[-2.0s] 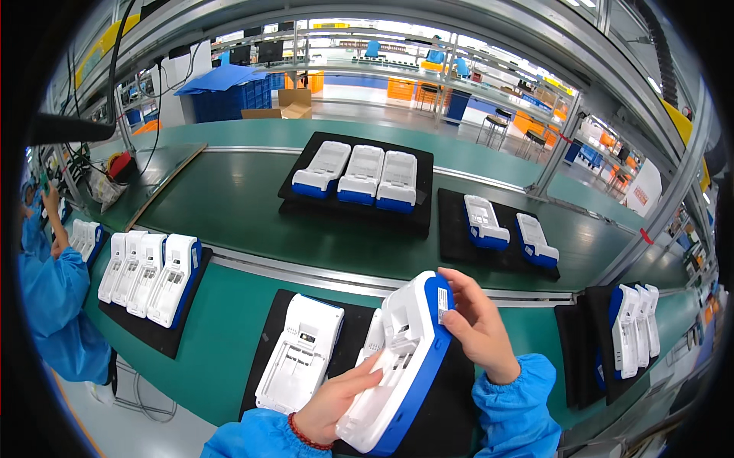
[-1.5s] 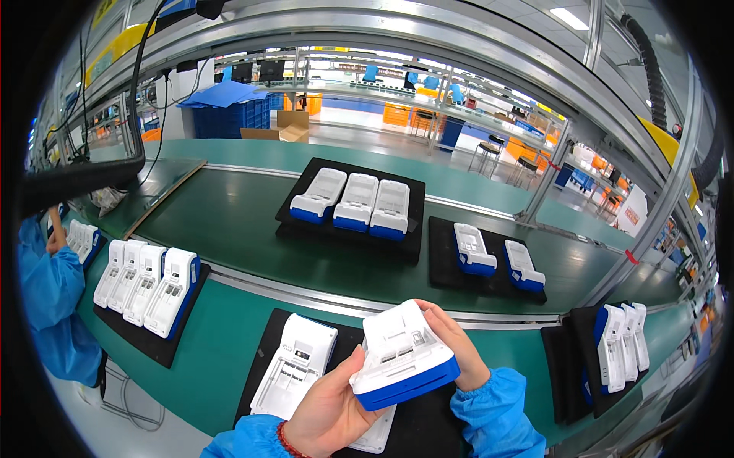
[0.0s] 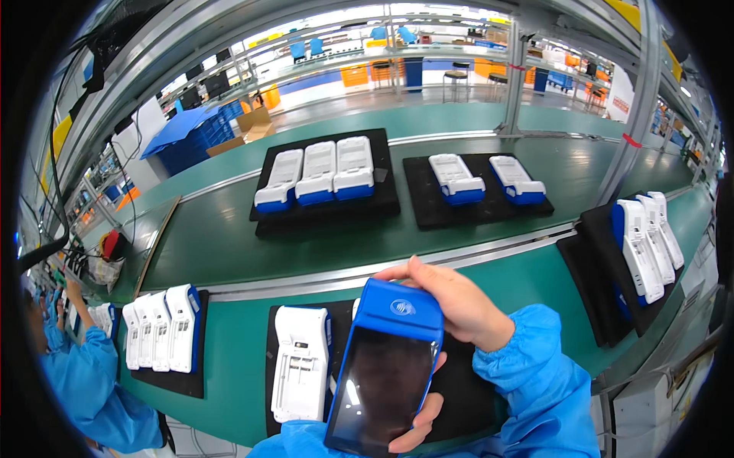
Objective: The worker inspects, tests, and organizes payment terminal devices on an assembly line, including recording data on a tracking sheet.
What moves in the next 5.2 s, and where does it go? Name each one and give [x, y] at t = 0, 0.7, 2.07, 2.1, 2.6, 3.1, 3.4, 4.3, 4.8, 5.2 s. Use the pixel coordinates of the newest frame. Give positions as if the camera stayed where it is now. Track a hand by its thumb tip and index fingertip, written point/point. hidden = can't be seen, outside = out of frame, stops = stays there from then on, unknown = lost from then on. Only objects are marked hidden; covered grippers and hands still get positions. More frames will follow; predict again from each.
white and blue payment terminal: [385, 369] [398, 361] [421, 380] stops
left hand: [432, 357]/[492, 359] [400, 378]/[446, 378] [268, 406]/[264, 388] [269, 410]/[264, 392] [250, 424]/[242, 407] outside/[349, 449] [316, 456]/[341, 450] outside/[350, 457] outside/[353, 457] outside/[354, 456]
right hand: [411, 256]/[376, 278] [434, 256]/[405, 268] [495, 357]/[498, 333] [499, 354]/[501, 330] [480, 359]/[471, 342] [398, 287]/[395, 285] [392, 291]/[391, 290] [397, 288]/[397, 290] stops

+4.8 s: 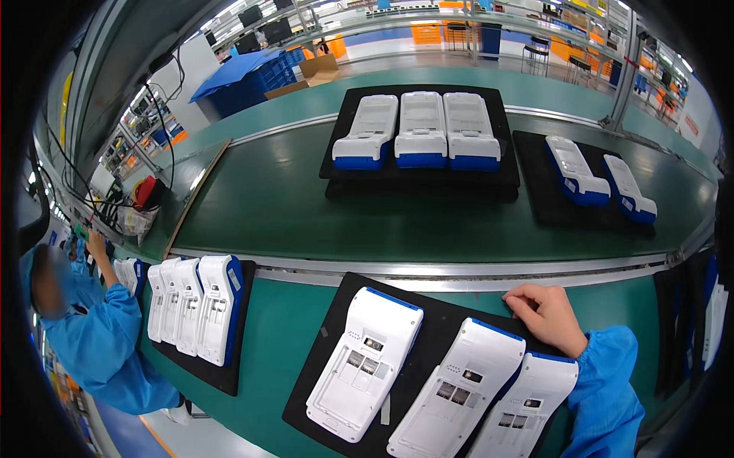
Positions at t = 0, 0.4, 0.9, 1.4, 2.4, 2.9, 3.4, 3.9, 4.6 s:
white and blue payment terminal: [518, 414] [518, 414] [518, 414] [519, 421] [526, 424] [542, 416] [566, 406] [578, 409] [591, 411]
white and blue payment terminal: [458, 392] [458, 392] [458, 392] [457, 394] [463, 403] [479, 402] [516, 370] [552, 366] [574, 363]
white and blue payment terminal: [364, 363] [364, 363] [364, 363] [366, 364] [364, 381] [382, 375] [455, 293] [513, 294] [536, 296]
black foam tray: [430, 384] [430, 384] [430, 384] [432, 383] [433, 394] [437, 388] [479, 357] [517, 343] [546, 358]
left hand: outside outside outside outside outside outside outside/[415, 406] [469, 444]/[452, 376] outside/[482, 417]
right hand: [513, 301]/[510, 299] [511, 303]/[509, 299] [502, 316]/[499, 310] [485, 316]/[476, 301] [468, 321]/[447, 306] [503, 313]/[485, 299] [571, 300]/[558, 285] [596, 329]/[583, 318] [611, 315]/[605, 302]

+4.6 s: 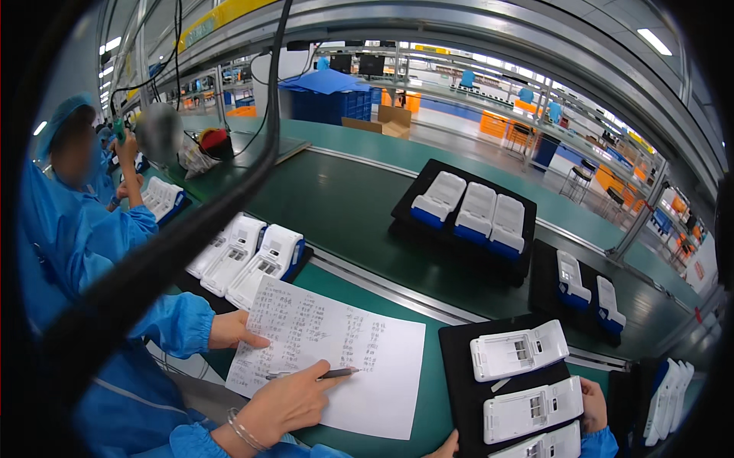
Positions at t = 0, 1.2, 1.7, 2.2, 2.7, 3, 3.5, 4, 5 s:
white and blue payment terminal: [541, 447] [577, 439] stops
white and blue payment terminal: [533, 409] [574, 401] stops
white and blue payment terminal: [518, 350] [561, 352] stops
black foam tray: [514, 398] [560, 395] stops
handwritten paper sheet: [329, 357] [329, 357] [329, 357] [336, 362] [359, 369] [356, 367] [361, 379] [371, 389] [375, 383]
clear pen with black grip: [315, 374] [315, 374] [324, 374] [428, 375] [464, 384] [483, 374] [469, 384] [446, 369] [431, 346]
left hand: outside/[453, 432] [331, 419]/[331, 417] [329, 419]/[335, 417] [260, 407]/[256, 390] [274, 398]/[266, 371] [290, 411]/[283, 385] [292, 422]/[281, 414] [337, 441]/[345, 429] [333, 439]/[339, 431]
right hand: [568, 393]/[566, 382] [410, 428]/[390, 407] [362, 390]/[348, 372] [434, 374]/[446, 372] [457, 389]/[467, 396] [468, 381]/[481, 389] [443, 389]/[452, 391] [411, 382]/[428, 392] [411, 385]/[429, 394]

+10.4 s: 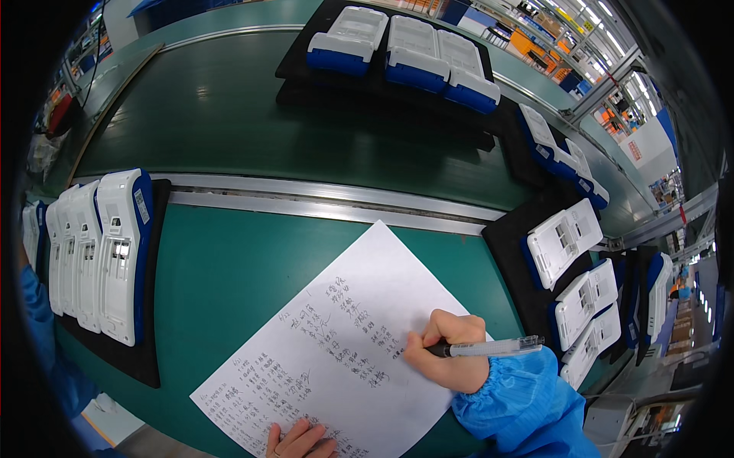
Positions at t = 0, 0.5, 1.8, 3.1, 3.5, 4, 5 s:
white and blue payment terminal: [591, 346] [591, 346] [591, 346] [591, 346] [591, 346] [591, 346] [549, 356]
white and blue payment terminal: [585, 301] [585, 301] [585, 301] [585, 301] [585, 301] [585, 301] [569, 301]
black foam tray: [561, 291] [561, 291] [561, 291] [561, 291] [561, 291] [551, 291] [540, 297]
handwritten paper sheet: hidden [339, 357] [183, 445] hidden hidden hidden hidden
clear pen with black grip: [473, 348] [472, 345] [413, 427] hidden hidden hidden hidden
right hand: [404, 339]/[438, 348] [406, 334]/[437, 347] [341, 433]/[356, 421] outside/[178, 425] outside [583, 364]/[578, 353] [569, 257]/[560, 255]

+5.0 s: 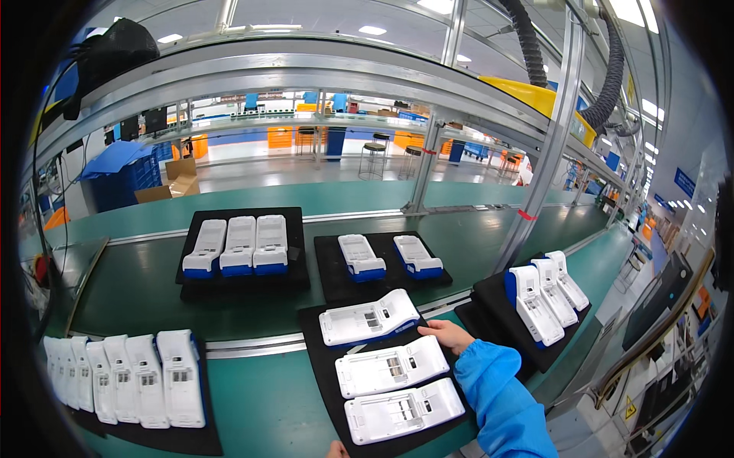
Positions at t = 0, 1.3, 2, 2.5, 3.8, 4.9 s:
white and blue payment terminal: [404, 411] [532, 331] [533, 303] [542, 288] [542, 295] [560, 286]
white and blue payment terminal: [392, 366] [561, 296] [562, 283] [562, 278] [562, 278] [584, 266]
white and blue payment terminal: [368, 319] [576, 261] [575, 267] [564, 265] [580, 263] [592, 262]
black foam tray: [384, 372] [544, 307] [537, 292] [539, 286] [539, 286] [567, 276]
left hand: outside/[366, 445] [478, 306]/[477, 295] [489, 273]/[482, 264] [553, 341]/[563, 313] [445, 355]/[431, 340] [443, 390]/[446, 371]
right hand: [418, 329]/[417, 331] [600, 312]/[600, 308] [580, 315]/[581, 311] [583, 281]/[585, 287] [477, 381]/[488, 366] [530, 319]/[514, 321]

